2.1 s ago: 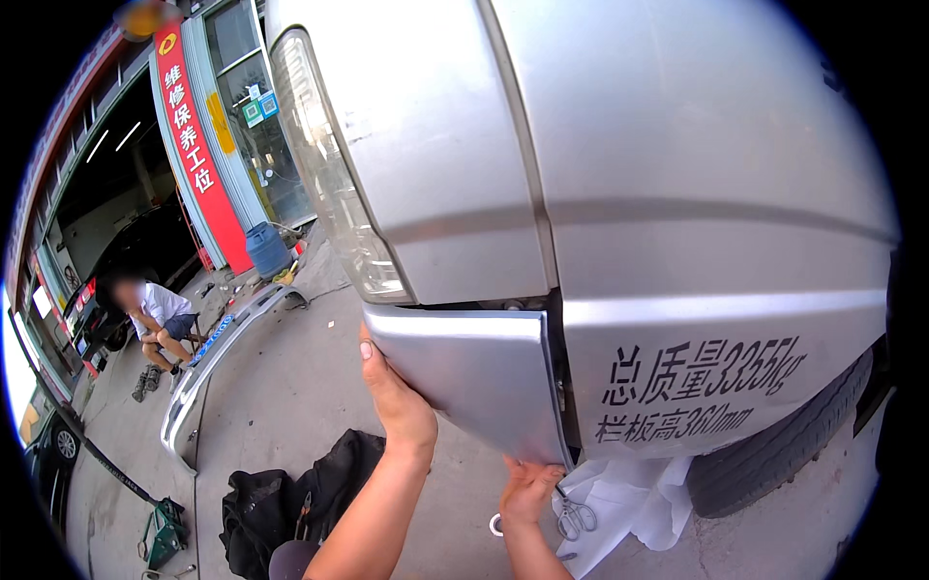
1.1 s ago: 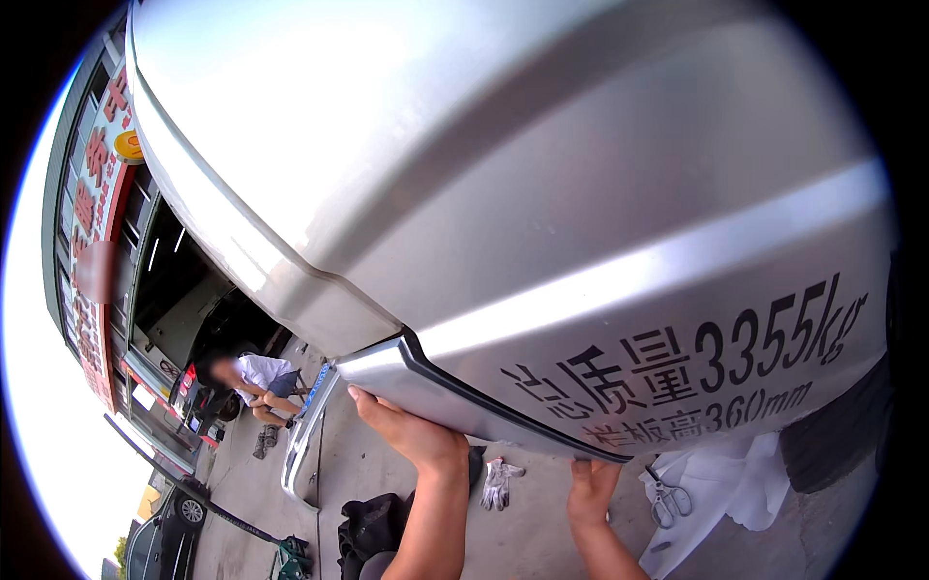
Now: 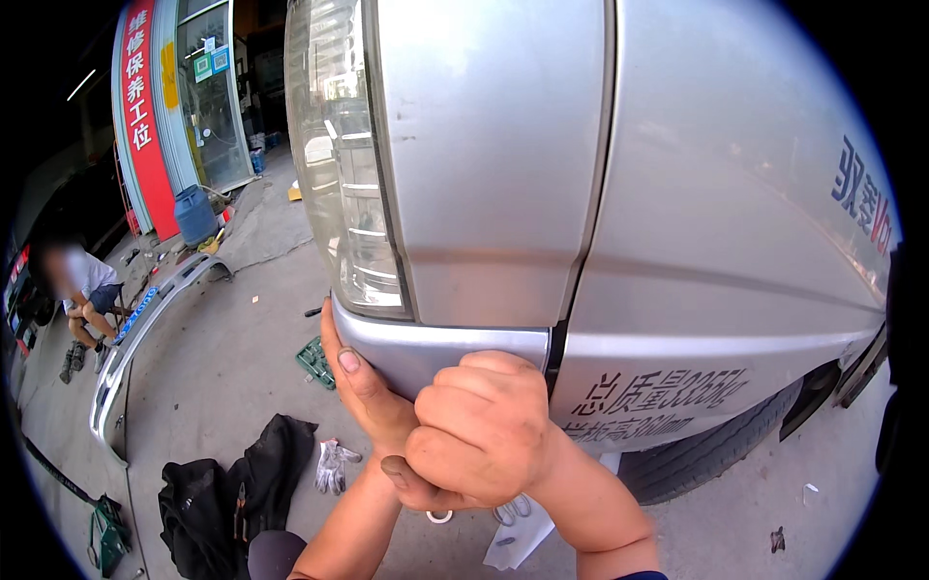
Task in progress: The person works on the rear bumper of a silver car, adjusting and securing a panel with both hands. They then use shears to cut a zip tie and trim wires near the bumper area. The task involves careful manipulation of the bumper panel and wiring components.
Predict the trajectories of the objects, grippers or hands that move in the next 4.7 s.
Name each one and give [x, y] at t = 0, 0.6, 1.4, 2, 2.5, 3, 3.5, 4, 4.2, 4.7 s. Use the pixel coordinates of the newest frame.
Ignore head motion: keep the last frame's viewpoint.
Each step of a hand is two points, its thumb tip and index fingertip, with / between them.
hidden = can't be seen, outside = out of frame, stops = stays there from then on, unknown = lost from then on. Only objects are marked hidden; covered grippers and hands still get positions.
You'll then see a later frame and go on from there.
silver bumper: [436, 355] [429, 350] [448, 360] [393, 293] [462, 355] [420, 411] [419, 399] stops
metal shears: [511, 509] [511, 509] [511, 509] [511, 509] [502, 500] [493, 492] [513, 495] [551, 561] [556, 562] outside
white tape roll: [440, 513] [440, 513] [440, 513] [440, 513] [440, 513] [440, 513] [440, 513] [491, 528] hidden hidden
left hand: [335, 356]/[344, 307] [334, 350]/[345, 295] [344, 348]/[324, 309] [375, 337]/[336, 304] [344, 338]/[334, 301] [288, 355]/[325, 335] [418, 503]/[412, 497] [488, 539]/[485, 530] outside/[459, 575] outside/[380, 577]
right hand: [393, 445]/[449, 451] [396, 451]/[443, 453] [406, 484]/[442, 487] [439, 476]/[467, 471] [543, 531]/[547, 520] [500, 502]/[503, 485] [518, 501]/[517, 485] [541, 568]/[545, 566] [553, 571]/[559, 558] outside

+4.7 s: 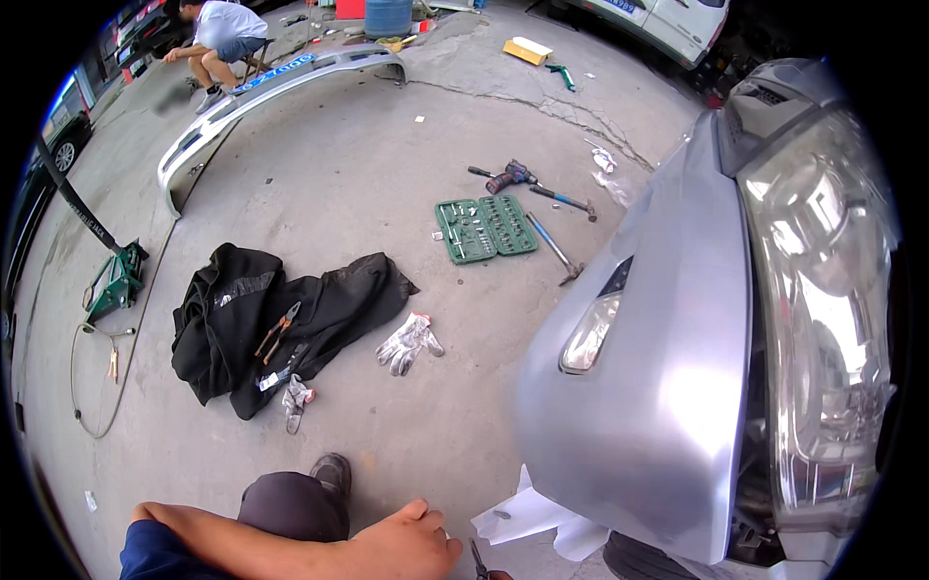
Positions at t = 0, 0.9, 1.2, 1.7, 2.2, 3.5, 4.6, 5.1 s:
metal shears: [479, 563] [309, 520] [531, 246] [579, 89] [597, 80] [662, 60] [708, 146] [691, 157]
white tape roll: hidden hidden hidden hidden hidden [730, 70] [734, 167] [690, 214]
left hand: [428, 565]/[434, 553] [112, 446]/[114, 449] [150, 154]/[140, 170] [174, 131]/[167, 146] outside [723, 74]/[721, 75] [730, 176]/[728, 181] [681, 224]/[675, 225]
right hand: outside/[493, 579] [264, 475]/[278, 542] [493, 137]/[477, 232] [567, 49]/[577, 81] [589, 68]/[589, 77] [673, 60]/[662, 55] [716, 133]/[707, 133] [701, 145]/[696, 147]

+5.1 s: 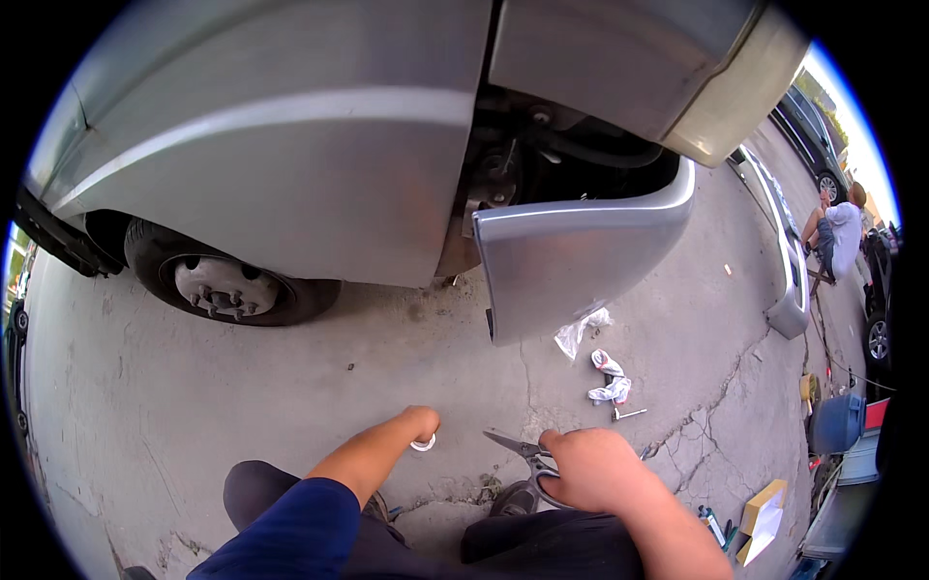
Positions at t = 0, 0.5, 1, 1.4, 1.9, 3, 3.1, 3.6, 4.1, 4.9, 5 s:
metal shears: [534, 458] [570, 478] [548, 530] [548, 538] [540, 544] [469, 380] [470, 374] [475, 354] [478, 344] [474, 313] [471, 311]
white tape roll: [422, 441] [432, 436] [443, 431] stops
left hand: [425, 436]/[434, 433] [529, 283]/[529, 275] [590, 250]/[588, 241] [582, 228]/[577, 221] [548, 244]/[575, 239] [500, 272]/[504, 277] [499, 271]/[502, 276] [511, 265]/[509, 274] [511, 264]/[515, 261] [490, 254]/[488, 259] [487, 252]/[485, 254]
right hand: [548, 483]/[559, 454] [562, 492]/[582, 474] [547, 545]/[562, 527] [542, 555]/[559, 537] [537, 558]/[552, 542] [457, 374]/[460, 372] [459, 366]/[461, 365] [468, 341]/[468, 344] [471, 331]/[469, 335] [463, 307]/[477, 319] [461, 307]/[474, 318]

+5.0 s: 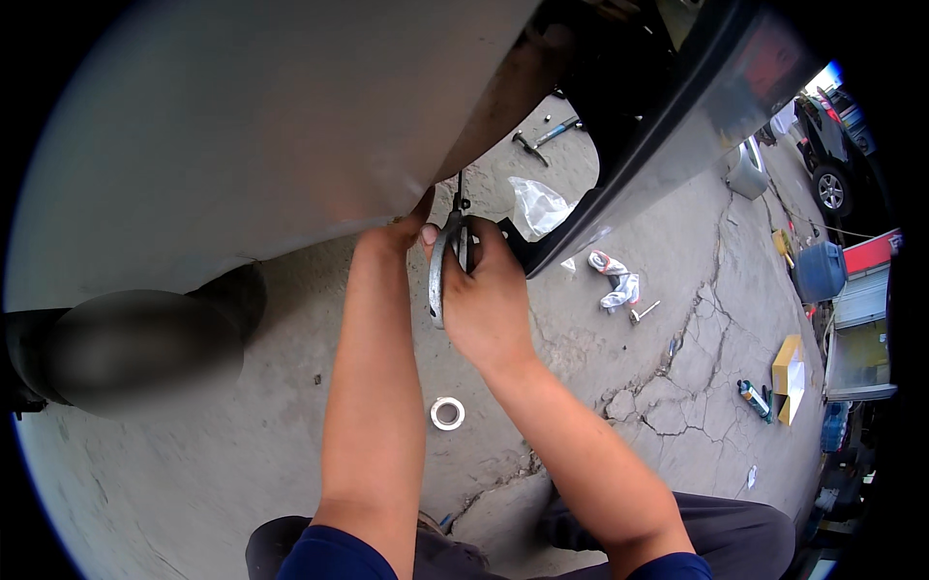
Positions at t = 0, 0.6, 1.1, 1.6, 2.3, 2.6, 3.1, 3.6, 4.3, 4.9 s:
metal shears: [451, 235] [441, 227] [446, 228] [442, 228] [495, 380] [494, 393] [492, 414] [498, 438] hidden hidden
left hand: [426, 161]/[423, 165] [411, 154]/[417, 159] [419, 146]/[421, 145] [420, 151]/[418, 158] [466, 125]/[471, 113] [421, 145]/[438, 138] [499, 127]/[490, 111] [546, 67]/[512, 25] [523, 83]/[496, 61] [512, 89]/[494, 72]
right hand: [434, 234]/[456, 246] [429, 231]/[451, 244] [427, 234]/[450, 250] [429, 227]/[449, 249] [478, 376]/[492, 376] [479, 382]/[489, 378] [477, 384]/[485, 378] [483, 396]/[489, 392] stops

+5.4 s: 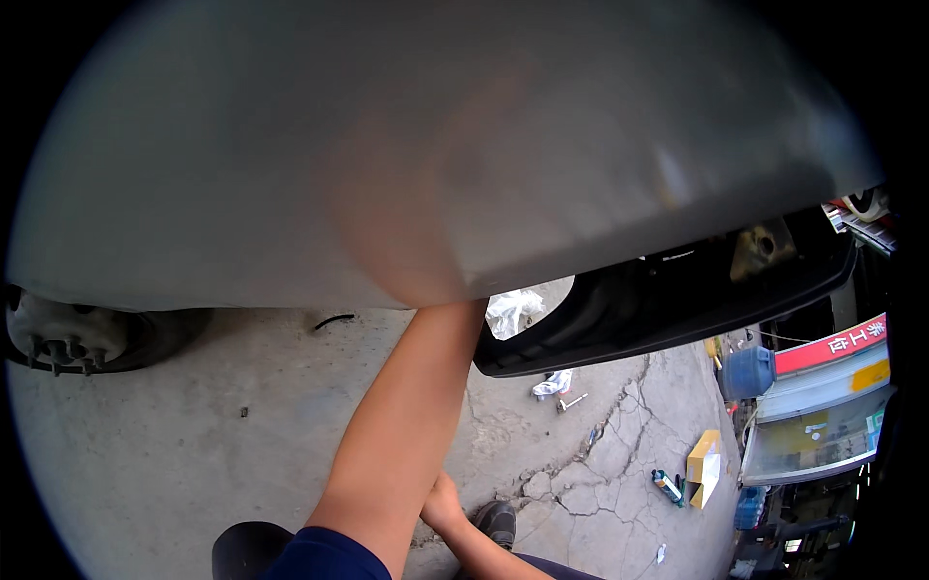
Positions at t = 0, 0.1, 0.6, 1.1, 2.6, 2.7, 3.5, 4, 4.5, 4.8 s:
metal shears: hidden hidden hidden [430, 453] [624, 489] [626, 481] [560, 424] [564, 417] stops
black wire lead: hidden hidden hidden [502, 277] [573, 256] [571, 258] [552, 267] stops
left hand: [493, 197]/[487, 176] [478, 209]/[474, 189] [471, 201]/[492, 196] [500, 259]/[502, 265] [528, 290]/[542, 291] [523, 295]/[538, 287] [525, 304]/[532, 288] [524, 304]/[531, 277] [525, 299]/[540, 277] [525, 299]/[554, 274]
right hand: [405, 471]/[412, 457] [402, 470]/[410, 455] [401, 469]/[408, 460] [425, 465]/[440, 456] [631, 533]/[591, 490] [645, 525]/[590, 487] [598, 410]/[518, 433] [599, 399]/[523, 421] [598, 403]/[519, 418] [609, 402]/[517, 419]

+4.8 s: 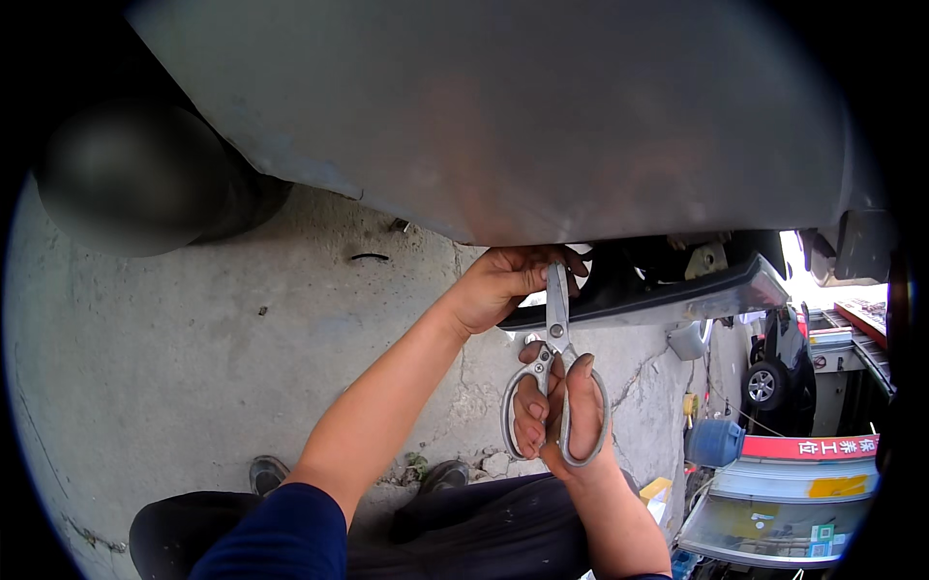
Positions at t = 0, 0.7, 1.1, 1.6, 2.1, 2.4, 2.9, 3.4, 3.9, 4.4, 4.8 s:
metal shears: [556, 355] [565, 353] [565, 346] [496, 406] [536, 382] [549, 360] [551, 346] [551, 339] stops
black wire lead: [579, 257] [584, 258] [585, 255] [563, 283] [579, 254] stops
left hand: [554, 269]/[577, 262] [554, 264]/[580, 266] [559, 261]/[577, 275] [535, 271]/[578, 253] [565, 270]/[571, 250] [564, 271]/[569, 253] [557, 271]/[570, 252] [557, 267]/[565, 249] [556, 263]/[563, 244] [552, 263]/[563, 247] [544, 258]/[573, 257]
right hand: [595, 353]/[523, 356] [613, 346]/[532, 351] [616, 348]/[529, 345] [515, 439]/[474, 390] [557, 394]/[502, 380] [572, 357]/[515, 354] [577, 343]/[517, 344] [578, 334]/[515, 335] stops

